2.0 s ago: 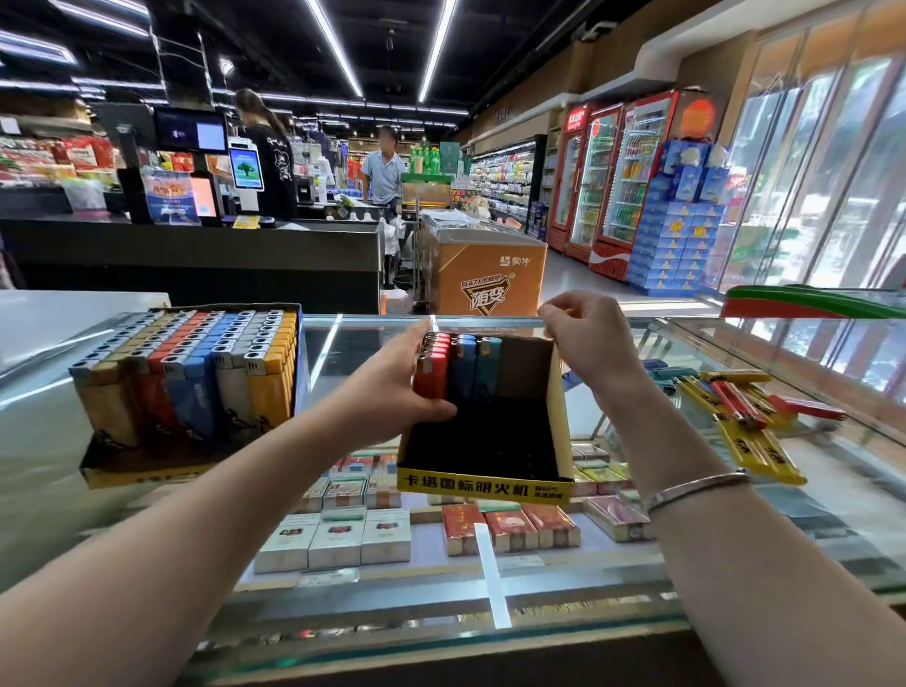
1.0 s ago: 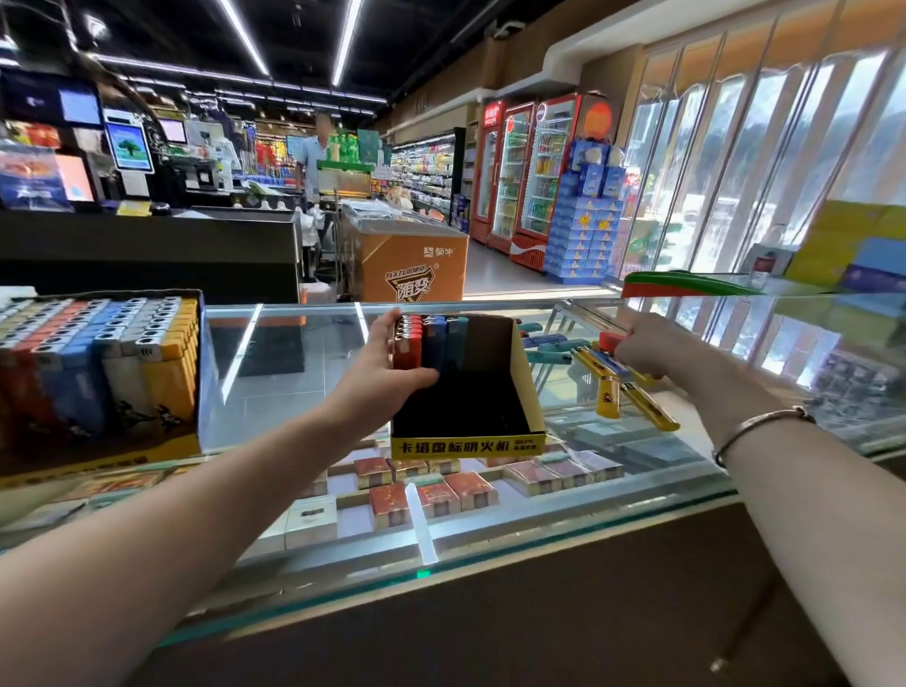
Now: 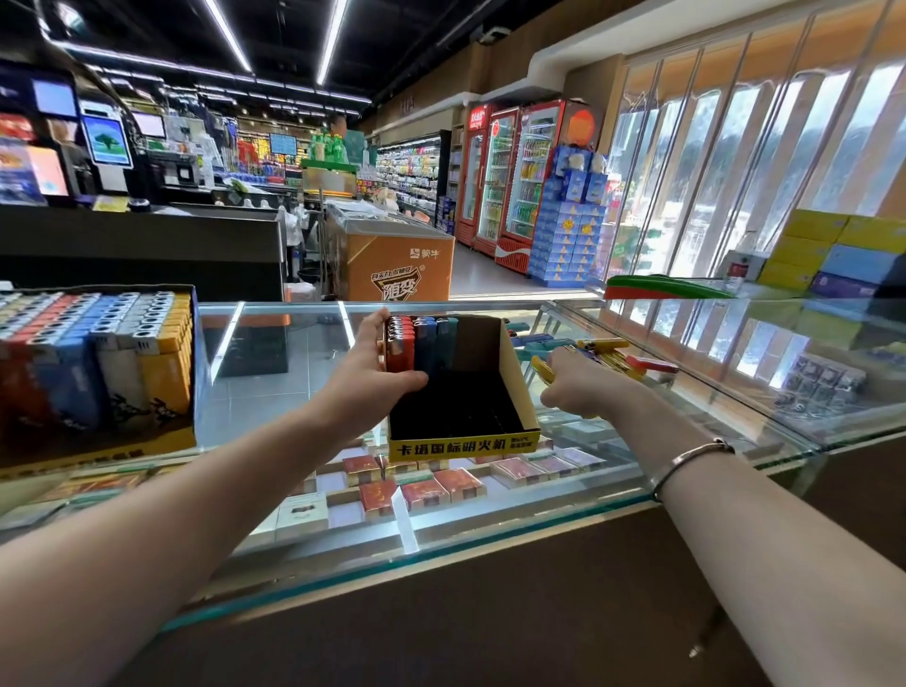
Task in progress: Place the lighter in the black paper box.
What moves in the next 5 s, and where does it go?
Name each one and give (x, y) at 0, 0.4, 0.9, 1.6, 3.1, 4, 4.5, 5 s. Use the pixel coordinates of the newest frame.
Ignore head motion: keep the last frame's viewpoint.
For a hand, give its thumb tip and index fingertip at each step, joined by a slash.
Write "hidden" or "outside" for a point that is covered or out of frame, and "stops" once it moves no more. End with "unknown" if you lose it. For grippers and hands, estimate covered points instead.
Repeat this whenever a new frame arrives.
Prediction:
black and yellow paper display box: (459, 392) (452, 393) (407, 401) stops
yellow lighter: hidden (559, 365) (412, 271) (384, 345) (439, 342) (422, 349) stops
red lighter: (606, 396) (584, 384) (449, 309) hidden (468, 316) (403, 285) (361, 352) (347, 372)
yellow lighter: hidden (565, 327) (446, 229) (409, 276) (489, 262) (477, 260) (424, 290) (419, 295)
left hand: (423, 377)/(396, 306) (413, 377)/(393, 304) (362, 378)/(359, 318) (379, 292)/(385, 284) (427, 344)/(437, 312) (379, 266)/(383, 232) (370, 314)/(383, 289) (363, 342)/(371, 334)
right hand: (544, 397)/(545, 377) (537, 356)/(545, 334) (405, 242)/(403, 249) (364, 302)/(376, 293) (458, 240)/(451, 259) (452, 240)/(440, 257) (400, 296)/(408, 319) (398, 301)/(410, 321)

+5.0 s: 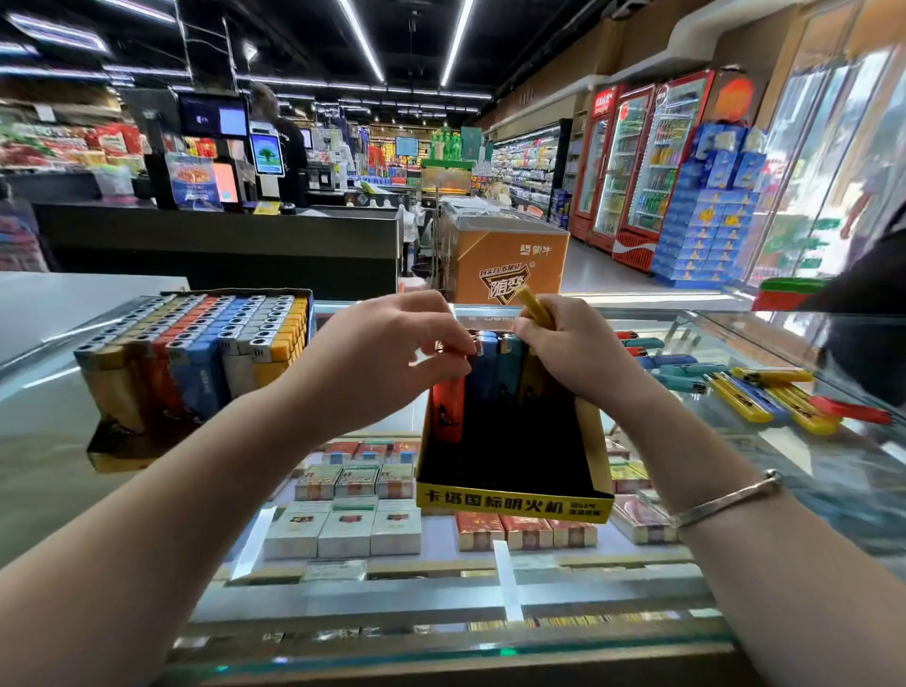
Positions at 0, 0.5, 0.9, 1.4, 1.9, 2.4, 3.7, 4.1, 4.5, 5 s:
black and yellow paper display box: (512, 432) (515, 431) (509, 429) (508, 431) (508, 431) (504, 430) (506, 427) (504, 425) (508, 424) (503, 416)
yellow lighter: (535, 307) (534, 309) (535, 311) (557, 285) (494, 325) (521, 366) (539, 371) (527, 367) stops
left hand: (469, 364)/(479, 354) (465, 373)/(467, 360) (464, 380)/(462, 362) (474, 336)/(481, 305) (480, 327)/(484, 296) (524, 336)/(543, 319) (541, 341)/(564, 333) (509, 377)/(517, 303) (486, 375)/(498, 316) (479, 362)/(486, 315)
right hand: (510, 312)/(523, 337) (509, 315)/(515, 337) (508, 317)/(518, 339) (507, 279)/(513, 308) (472, 356)/(481, 327) (550, 331)/(538, 341) (546, 330)/(540, 341) (549, 326)/(539, 337) (634, 338)/(617, 343) (605, 363)/(608, 356)

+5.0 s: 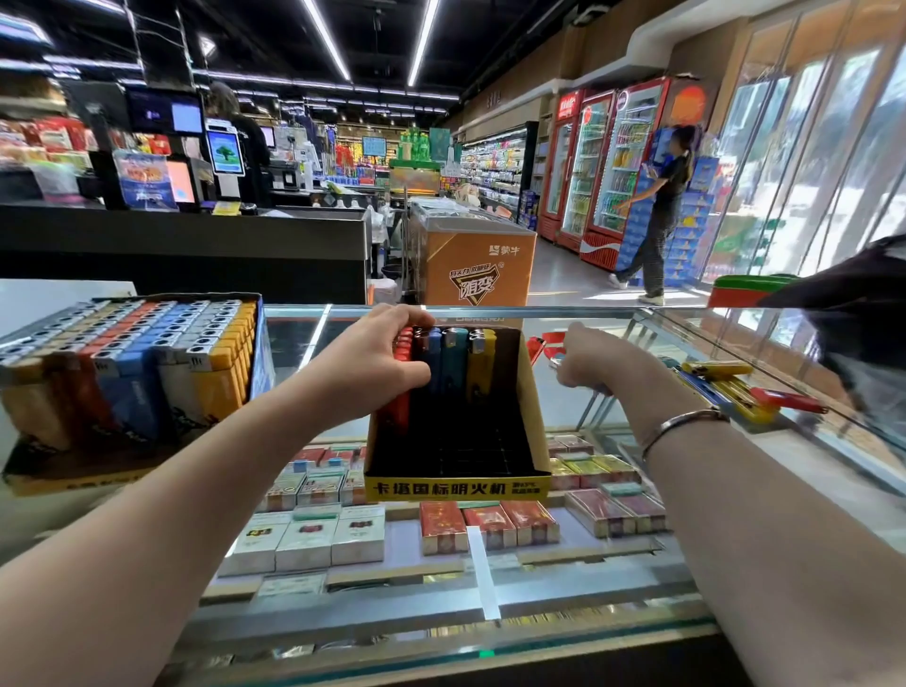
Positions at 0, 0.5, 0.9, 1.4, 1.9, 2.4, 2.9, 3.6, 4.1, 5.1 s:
red lighter: hidden (534, 349) (537, 356) (544, 374) (543, 327) (475, 336) (457, 328) (394, 391) (387, 403) (386, 409)
red lighter: hidden hidden hidden hidden (566, 342) (524, 354) (512, 366) hidden hidden (448, 360)
blue lighter: hidden hidden hidden hidden (560, 302) (503, 283) (484, 289) (497, 300) (494, 307) (490, 283)
left hand: (435, 365)/(442, 316) (432, 363)/(442, 317) (432, 364)/(442, 320) (432, 365)/(443, 320) (440, 366)/(444, 325) (445, 313)/(458, 263) (421, 308)/(436, 275) (424, 352)/(434, 336) (415, 382)/(420, 372) (470, 329)/(459, 319)
right hand: (563, 361)/(566, 354) (533, 337)/(559, 349) (544, 336)/(568, 334) (523, 372)/(536, 370) (523, 330)/(533, 320) (449, 313)/(446, 315) (438, 298)/(449, 333) (466, 313)/(465, 299) (463, 315)/(463, 301) (435, 279)/(452, 297)

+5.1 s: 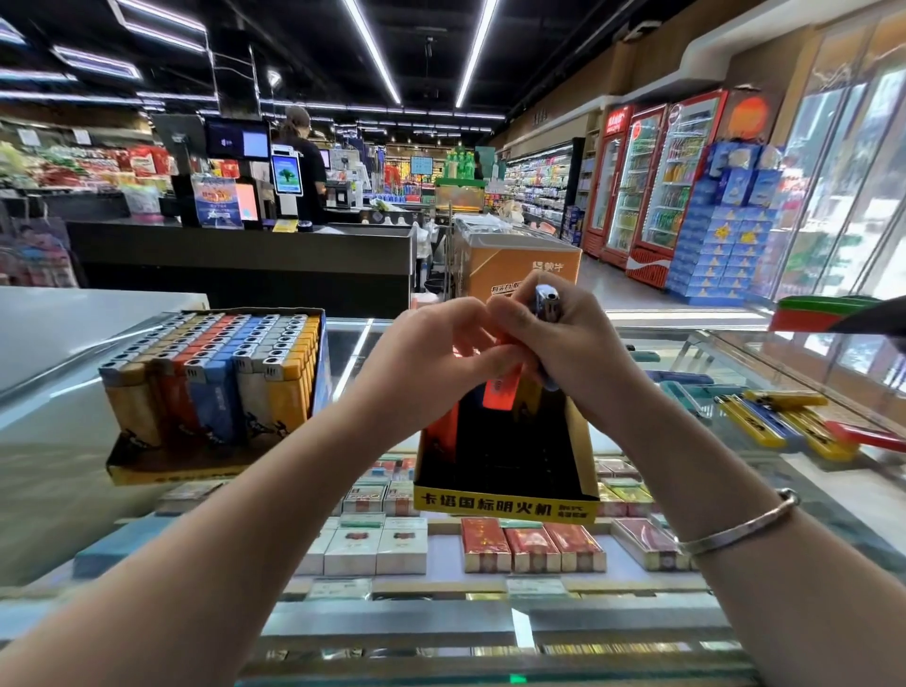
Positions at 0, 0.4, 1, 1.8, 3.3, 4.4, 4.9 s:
red lighter: (503, 380) (476, 336) (448, 397) (453, 423) (511, 408) stops
blue lighter: (546, 306) (574, 287) (550, 336) (545, 340) (522, 344) (490, 377) (495, 382)
left hand: (526, 350)/(513, 339) (510, 341)/(482, 319) (484, 396)/(479, 379) (452, 414)/(474, 379) (517, 355)/(524, 329) (495, 356)/(492, 341) (498, 362)/(504, 359)
right hand: (493, 301)/(507, 318) (532, 265)/(527, 302) (501, 337)/(519, 342) (503, 339)/(519, 343) (490, 381)/(491, 331) (523, 383)/(518, 352) (522, 382)/(518, 352)

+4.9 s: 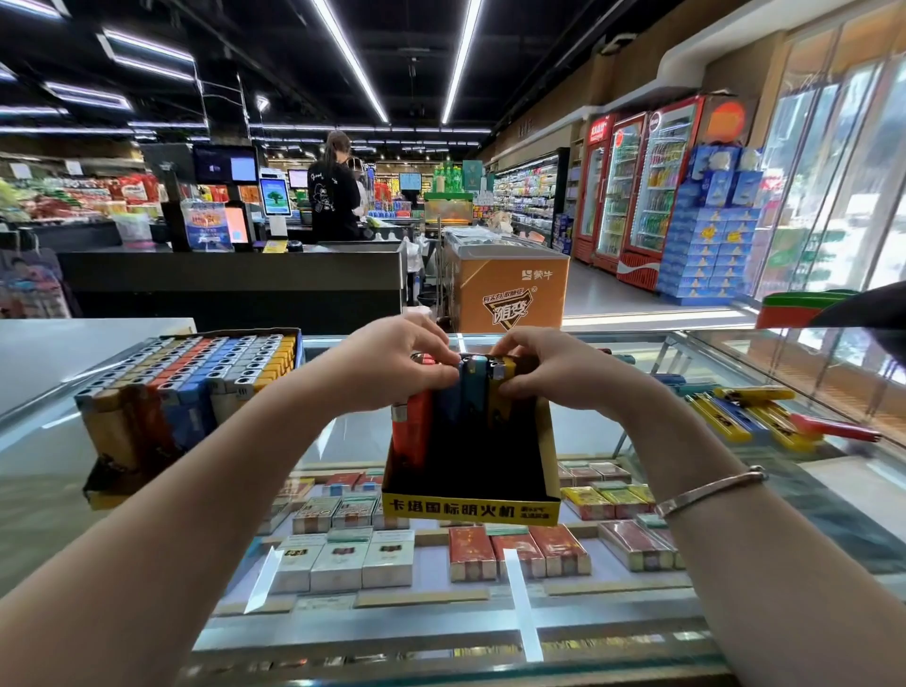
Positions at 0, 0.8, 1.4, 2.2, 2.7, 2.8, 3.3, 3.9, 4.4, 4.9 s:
black and yellow paper display box: (471, 442) (501, 436) (530, 428) (526, 428) (527, 427) (527, 428) (516, 433) (505, 446) stops
blue lighter: (447, 391) (477, 386) (477, 386) (477, 386) (477, 386) (477, 386) (477, 386) hidden hidden hidden
blue lighter: hidden hidden hidden hidden hidden hidden (633, 364) (504, 377) (470, 372) (476, 405)
yellow lighter: hidden hidden hidden (714, 430) (701, 416) (698, 413) (682, 398) (563, 401) hidden hidden
teal lighter: hidden hidden (666, 345) (671, 390) (698, 376) (696, 377) (652, 338) (530, 342) (572, 329) (566, 331)
left hand: (465, 372)/(470, 369) (495, 427)/(492, 350) (524, 410)/(512, 351) (510, 435)/(508, 364) (507, 431)/(507, 363) (508, 431)/(507, 364) (500, 412)/(487, 379) (492, 354)/(491, 341) (469, 343)/(481, 317) (499, 372)/(504, 365)
right hand: (492, 390)/(486, 361) (640, 384)/(651, 383) (675, 361)/(676, 351) (695, 416)/(696, 397) (710, 401)/(725, 390) (704, 399)/(710, 393) (605, 371)/(612, 364) (491, 390)/(485, 375) (532, 344)/(540, 347) (526, 347)/(538, 347)

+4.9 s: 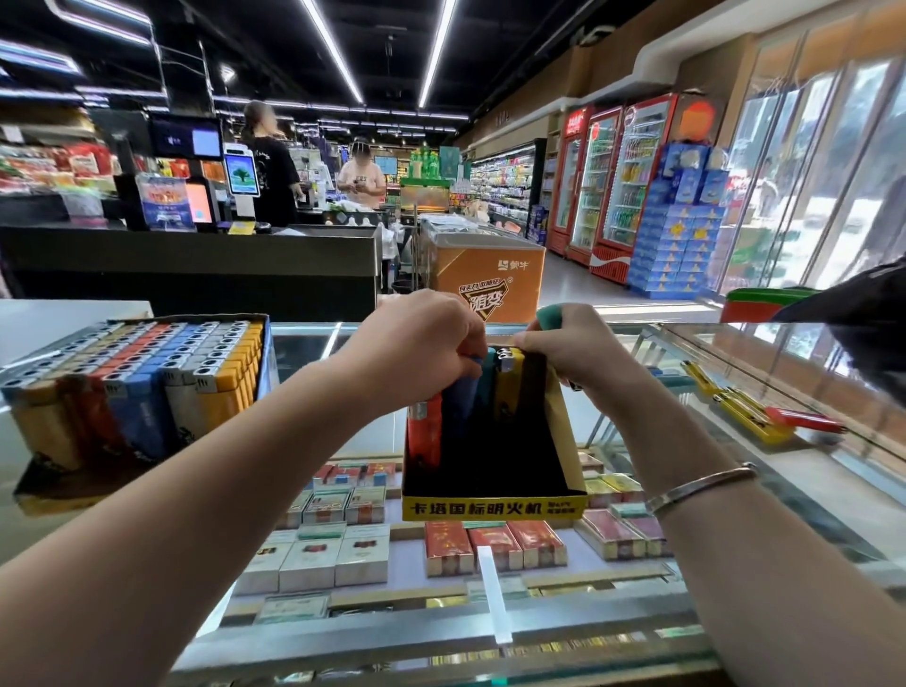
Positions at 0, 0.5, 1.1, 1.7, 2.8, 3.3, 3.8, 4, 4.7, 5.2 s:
yellow lighter: hidden hidden (519, 349) (499, 381) (523, 388) (522, 389) (515, 389) stops
teal lighter: (551, 322) (549, 322) (547, 308) (511, 333) (559, 345) (562, 347) (561, 345) (563, 345) (561, 341) (550, 293)
left hand: (482, 364)/(488, 356) (480, 360)/(476, 368) (473, 322)/(482, 316) (483, 352)/(483, 330) (518, 348)/(528, 353) (518, 342)/(527, 350) (512, 346)/(518, 358) (516, 339)/(522, 352) (517, 342)/(518, 342) (502, 324)/(513, 290)
right hand: (510, 337)/(522, 338) (508, 338)/(521, 338) (495, 344)/(479, 289) (467, 382)/(430, 320) (528, 365)/(518, 358) (525, 362)/(515, 357) (527, 365)/(516, 358) (529, 365)/(519, 357) (528, 367)/(521, 358) (500, 313)/(518, 303)

